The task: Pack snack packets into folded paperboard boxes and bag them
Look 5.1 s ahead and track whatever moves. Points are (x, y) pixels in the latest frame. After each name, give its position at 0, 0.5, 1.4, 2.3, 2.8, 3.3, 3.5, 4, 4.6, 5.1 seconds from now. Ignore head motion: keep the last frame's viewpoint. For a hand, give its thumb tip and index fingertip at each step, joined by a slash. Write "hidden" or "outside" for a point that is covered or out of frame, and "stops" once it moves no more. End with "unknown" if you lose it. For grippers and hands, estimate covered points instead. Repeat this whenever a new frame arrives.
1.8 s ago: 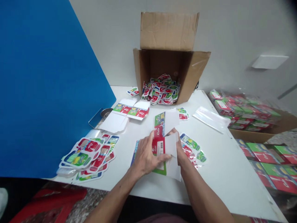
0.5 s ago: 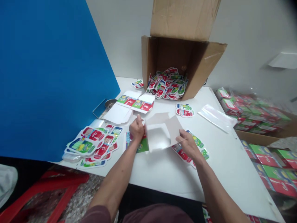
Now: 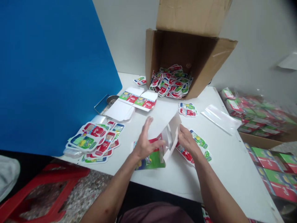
red and green paperboard box with white interior: (159, 147) (161, 147) (162, 158) (160, 157) (155, 147) (150, 149) (151, 148) (151, 147) (153, 151) (155, 150)
left hand: (159, 139)/(149, 117) (166, 144)/(166, 133) (156, 147)/(150, 135) (164, 144)/(160, 145) (139, 132)/(140, 137) (132, 138)/(138, 143) (135, 138)/(140, 143) (153, 144)/(139, 131) (152, 146)/(147, 136) (154, 147)/(146, 133)
right hand: (176, 130)/(171, 128) (178, 132)/(174, 131) (176, 142)/(176, 140) (177, 139)/(175, 133) (178, 146)/(178, 136) (154, 173)/(150, 149) (155, 175)/(150, 154) (151, 175)/(154, 155) (170, 162)/(169, 147) (161, 142)/(162, 130)

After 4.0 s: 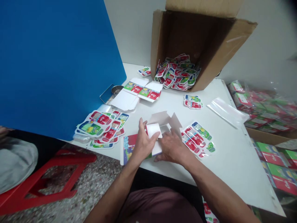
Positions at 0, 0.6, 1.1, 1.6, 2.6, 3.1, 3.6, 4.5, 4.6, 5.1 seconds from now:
red and green paperboard box with white interior: (155, 135) (158, 139) (159, 138) (159, 141) (159, 146) (155, 124) (148, 118) stops
stack of red and green snack packets: (197, 138) (197, 138) (197, 138) (197, 138) (197, 138) (197, 138) (191, 135) (190, 168) (190, 164) (197, 157)
red and green snack packet: hidden hidden hidden hidden hidden hidden hidden (194, 147) (192, 145) (200, 144)
left hand: (158, 132)/(144, 119) (157, 134)/(152, 124) (159, 135)/(151, 122) (159, 138)/(157, 132) (152, 135)/(152, 131) (153, 124)/(150, 121) (153, 135)/(147, 128) (191, 165)/(189, 166) (190, 163)/(187, 156) (191, 158)/(198, 154)
right hand: (155, 160)/(158, 142) (176, 148)/(175, 133) (166, 131)/(167, 119) (167, 136)/(165, 130) (175, 138)/(173, 124) (157, 163)/(152, 151) (189, 138)/(197, 126) (198, 146)/(205, 144) (195, 146)/(202, 144) (207, 134)/(201, 136)

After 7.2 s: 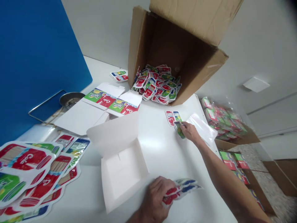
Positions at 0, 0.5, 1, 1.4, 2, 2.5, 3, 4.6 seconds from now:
stack of red and green snack packets: (180, 190) (179, 189) (175, 185) (169, 174) (173, 169) (190, 186) (184, 185) hidden
red and green snack packet: (180, 129) (197, 110) hidden hidden hidden hidden hidden hidden
red and green snack packet: (173, 117) (173, 117) (183, 124) (193, 131) (187, 190) hidden hidden hidden
left hand: (173, 195)/(178, 190) (172, 195)/(177, 190) (172, 191)/(174, 184) (169, 176)/(166, 170) (178, 176)/(173, 169) (188, 204)/(183, 182) (182, 191)/(179, 179) unknown
right hand: (181, 125)/(181, 126) (195, 112)/(195, 114) unknown

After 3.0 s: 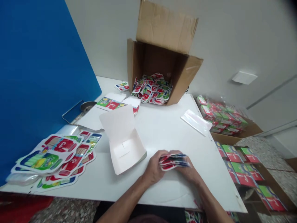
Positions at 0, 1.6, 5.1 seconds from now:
stack of red and green snack packets: (174, 162) hidden (166, 174)
loose bunch of red and green snack packets: hidden (155, 111) (163, 137)
right hand: (173, 167)/(171, 155) (160, 117)/(153, 113) (189, 116)/(188, 116)

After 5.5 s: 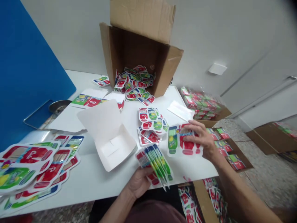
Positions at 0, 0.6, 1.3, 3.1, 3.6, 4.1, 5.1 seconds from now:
stack of red and green snack packets: (156, 161) (154, 161) (156, 169) (157, 167) hidden hidden (159, 170)
right hand: (188, 145)/(183, 140) (181, 146)/(180, 136) (147, 116)/(154, 113) (164, 104)/(165, 108) (152, 103)/(154, 106) (134, 113)/(143, 108) (169, 158)/(163, 158)

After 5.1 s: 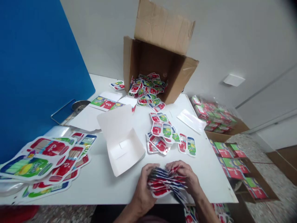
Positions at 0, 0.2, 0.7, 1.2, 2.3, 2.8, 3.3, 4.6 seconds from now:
stack of red and green snack packets: (167, 183) (167, 189) (167, 184) (168, 186) (169, 193) (170, 188) (168, 187) (167, 186)
red and green snack packet: hidden hidden (158, 117) (166, 111) (171, 167) (172, 166) hidden hidden
left hand: (165, 190)/(154, 162) (167, 195)/(162, 175) (162, 191)/(163, 180) (164, 195)/(163, 179) (165, 193)/(163, 177) (168, 197)/(161, 173) (169, 199)/(162, 175) (169, 197)/(163, 175)
right hand: (179, 171)/(172, 170) (183, 146)/(174, 153) (157, 118)/(163, 117) (167, 109)/(166, 110) (178, 165)/(181, 161) (184, 160)/(174, 161) (178, 141)/(176, 135) unknown

